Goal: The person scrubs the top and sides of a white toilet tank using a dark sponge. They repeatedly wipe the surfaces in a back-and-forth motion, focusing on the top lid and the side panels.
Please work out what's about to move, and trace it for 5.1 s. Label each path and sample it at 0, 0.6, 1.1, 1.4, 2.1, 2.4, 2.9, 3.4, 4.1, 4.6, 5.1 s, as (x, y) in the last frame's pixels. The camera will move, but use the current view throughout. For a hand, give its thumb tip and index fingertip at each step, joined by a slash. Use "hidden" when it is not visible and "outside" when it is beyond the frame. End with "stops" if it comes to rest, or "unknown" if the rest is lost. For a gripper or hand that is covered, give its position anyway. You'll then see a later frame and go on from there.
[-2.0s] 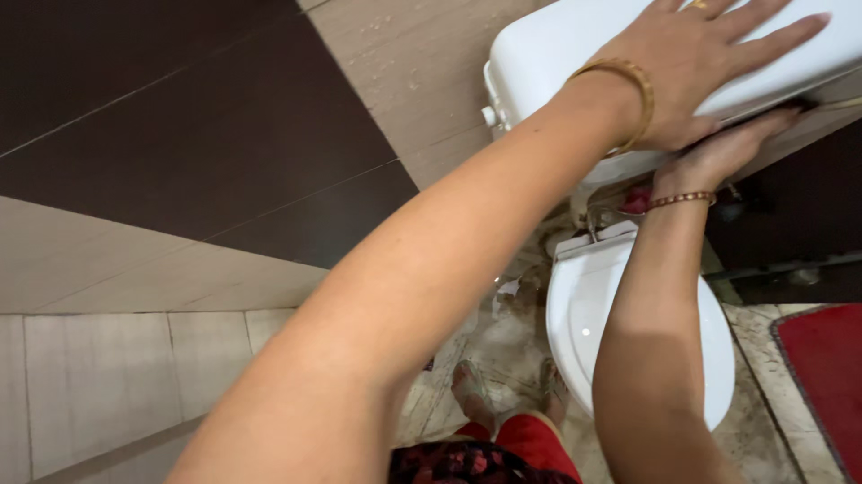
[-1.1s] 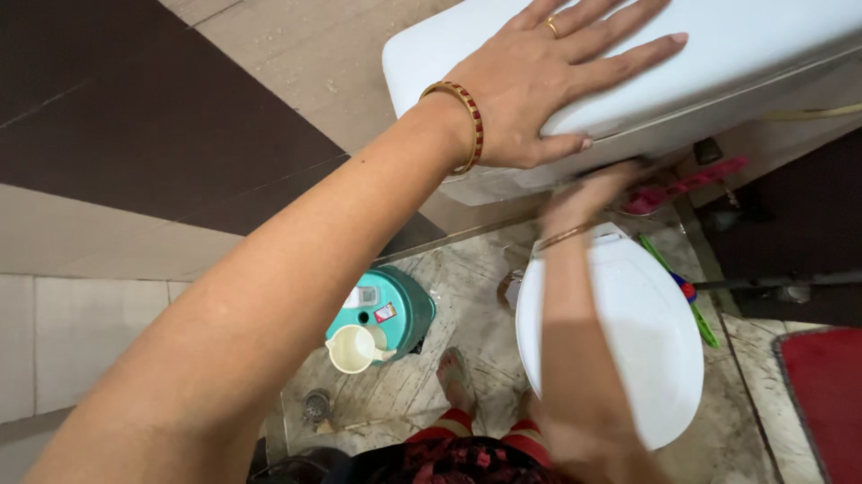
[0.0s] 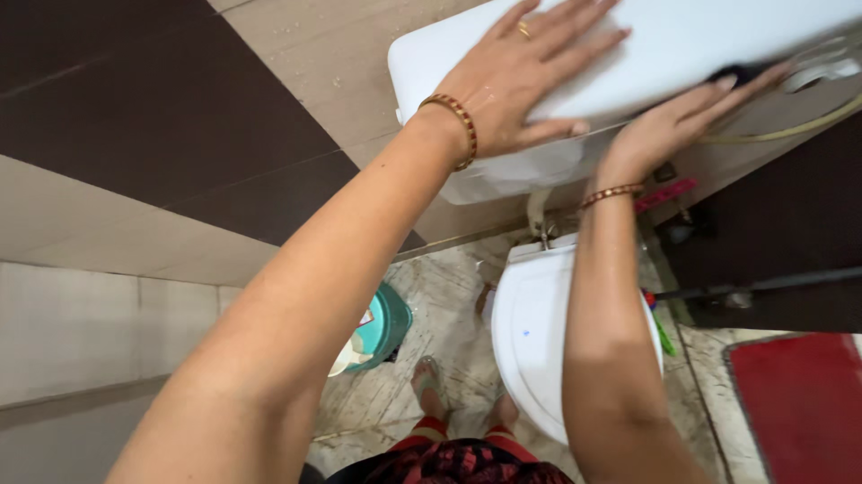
dark scrubbing sponge: (738, 75) (561, 36) (565, 41) (564, 38) outside (604, 66) outside outside outside (703, 13) (565, 58)
left hand: (578, 124)/(624, 25) (756, 229)/(699, 173) (770, 194)/(742, 178) (835, 238)/(813, 225) (566, 133)/(530, 62) (528, 98)/(519, 37) (539, 157)/(520, 38) (530, 170)/(521, 41) (529, 168)/(521, 38) (533, 166)/(523, 37) (534, 163)/(528, 38)
right hand: (724, 78)/(781, 58) (525, 52)/outside (526, 55)/(546, 0) (526, 55)/outside outside (602, 85)/(610, 44) (742, 1)/outside outside outside (699, 17)/(684, 38) (550, 91)/(557, 49)

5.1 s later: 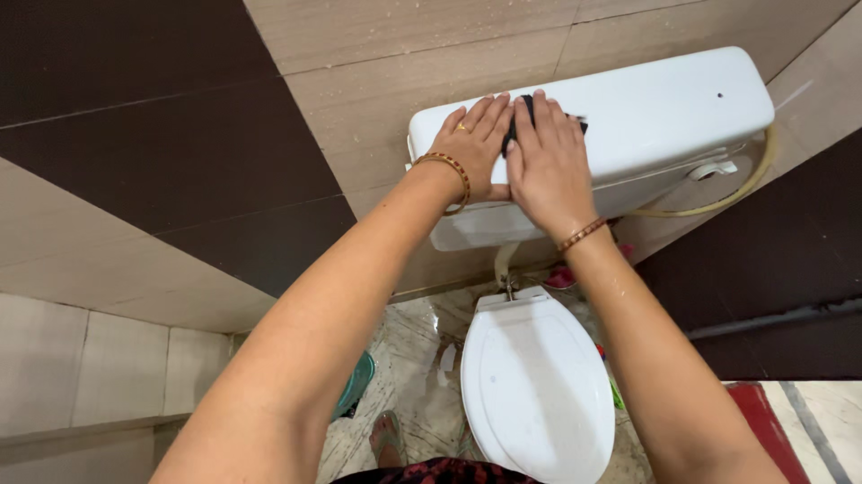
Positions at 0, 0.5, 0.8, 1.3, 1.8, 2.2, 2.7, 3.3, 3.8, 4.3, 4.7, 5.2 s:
dark scrubbing sponge: (539, 121) (659, 104) (565, 135) (583, 109) (722, 76) (570, 113) (552, 110) (675, 87) (721, 84) (589, 114) (635, 91) (721, 73)
right hand: (528, 144)/(533, 113) (648, 110)/(655, 113) (562, 157)/(563, 139) (575, 120)/(579, 98) (711, 84)/(730, 66) (579, 117)/(572, 113) (550, 129)/(556, 103) (668, 97)/(685, 77) (709, 85)/(727, 55) (596, 122)/(598, 96) (628, 94)/(648, 61) (715, 73)/(745, 37)

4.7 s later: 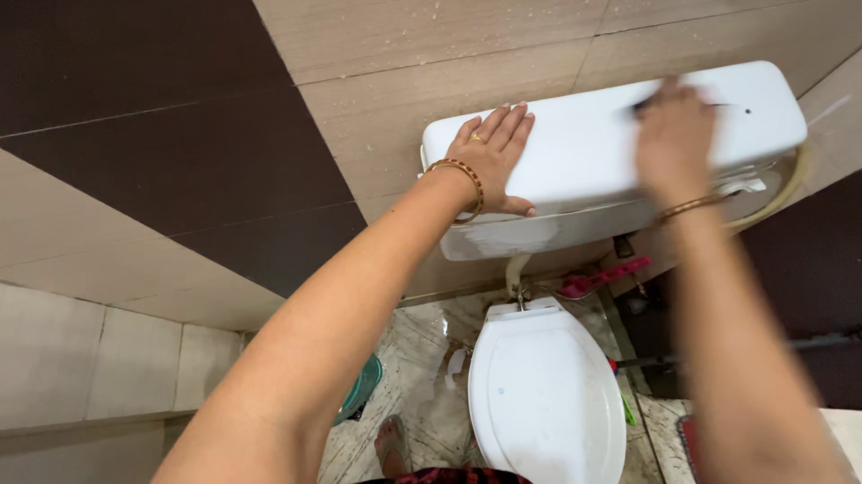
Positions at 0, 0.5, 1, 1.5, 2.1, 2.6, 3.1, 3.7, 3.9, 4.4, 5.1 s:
dark scrubbing sponge: (660, 105) (752, 88) (598, 128) (593, 110) (644, 99) (750, 68) (650, 147) (757, 102) (601, 162) (747, 158) (720, 179)
left hand: (531, 218)/(528, 115) (529, 218)/(525, 116) (527, 218)/(525, 117) (531, 218)/(527, 115) (531, 223)/(529, 118) (530, 221)/(526, 118) (529, 221)/(527, 118) (522, 224)/(529, 116) (555, 189)/(527, 120) (559, 163)/(530, 125) (562, 166)/(531, 122)
right hand: (653, 107)/(674, 74) (746, 87)/(779, 50) (602, 132)/(602, 109) (590, 118)/(593, 95) (635, 104)/(635, 90) (748, 66)/(773, 52) (642, 161)/(718, 146) (745, 113)/(783, 86) (591, 181)/(614, 145) (737, 150)/(797, 153) (726, 180)/(741, 185)

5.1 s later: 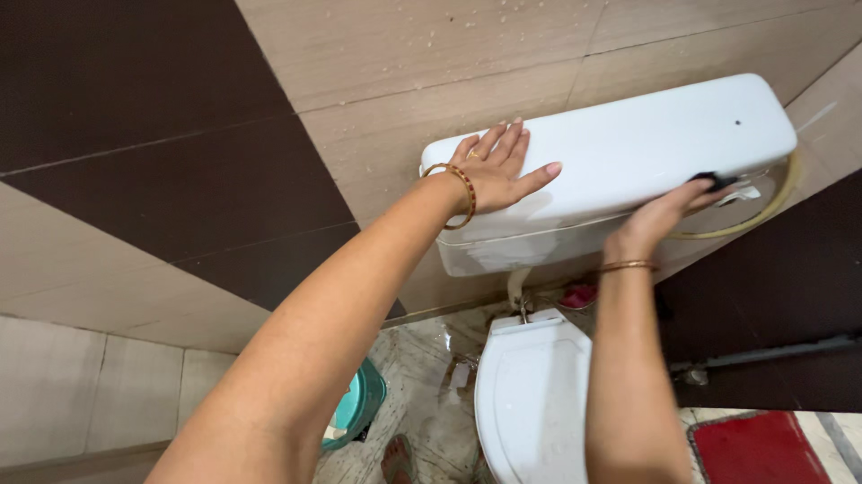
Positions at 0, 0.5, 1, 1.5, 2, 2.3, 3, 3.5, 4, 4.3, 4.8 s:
dark scrubbing sponge: (713, 181) (589, 167) (568, 127) (760, 97) (599, 152) (725, 105) (731, 100) (640, 139) (541, 148) (665, 124) (511, 149)
left hand: (555, 176)/(523, 133) (550, 169)/(523, 134) (549, 163)/(520, 128) (547, 166)/(513, 127) (548, 165)/(516, 128) (549, 165)/(516, 131) (551, 161)/(516, 126) (550, 161)/(515, 126) (549, 157)/(512, 116) (546, 147)/(504, 114) (543, 141)/(504, 111)
right hand: (718, 183)/(734, 187) (575, 187)/(599, 151) (556, 140)/(559, 120) (759, 100)/(784, 73) (593, 166)/(599, 133) (716, 107)/(744, 83) (720, 100)/(749, 77) (632, 156)/(646, 122) (515, 170)/(524, 132) (643, 134)/(669, 102) (489, 186)/(499, 156)

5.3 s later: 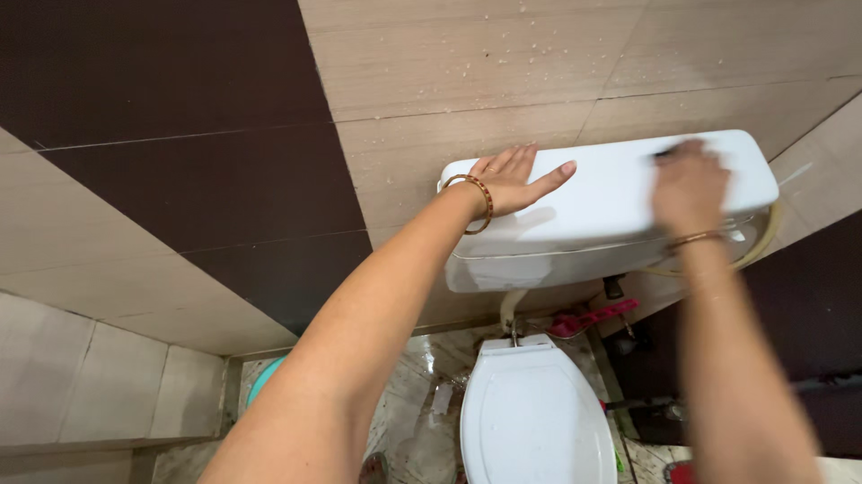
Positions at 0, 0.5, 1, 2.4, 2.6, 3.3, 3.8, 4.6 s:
dark scrubbing sponge: (676, 156) (673, 186) (511, 213) (514, 214) (579, 209) (562, 215) (553, 187) (519, 205)
left hand: (571, 175)/(533, 148) (566, 173)/(532, 147) (566, 167)/(530, 145) stops
right hand: (661, 164)/(677, 152) (666, 193)/(686, 173) (497, 228)/(517, 196) (516, 229)/(530, 194) (581, 225)/(588, 195) (561, 241)/(573, 205) (551, 198)/(562, 174) (517, 218)/(525, 189)

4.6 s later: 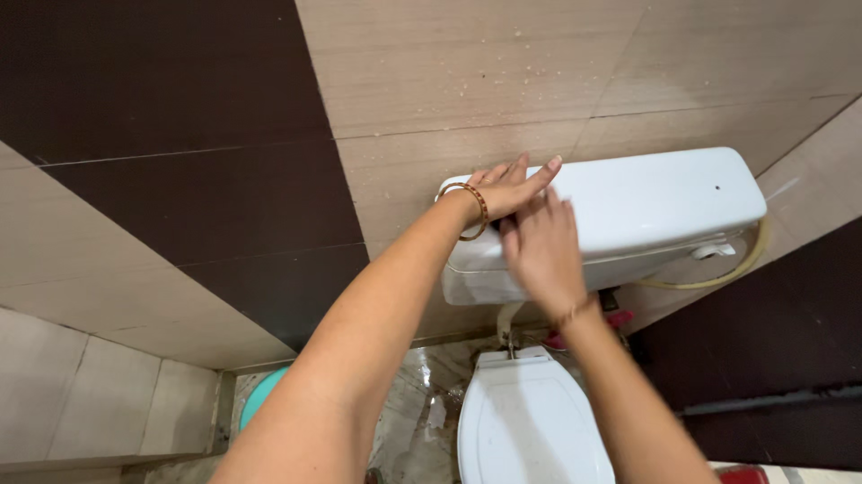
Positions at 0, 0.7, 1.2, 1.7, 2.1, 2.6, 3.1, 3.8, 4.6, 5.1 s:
dark scrubbing sponge: (516, 216) (595, 182) (648, 159) (662, 185) (538, 202) (715, 172) (606, 199) (562, 210) (602, 196) (520, 218)
right hand: (514, 229)/(521, 201) (511, 213)/(525, 179) (634, 165)/(649, 154) (657, 196)/(672, 175) (532, 205)/(538, 194) (707, 171)/(737, 153) (610, 210)/(615, 186) (564, 228)/(564, 203) (601, 209)/(611, 184) (524, 238)/(533, 202)

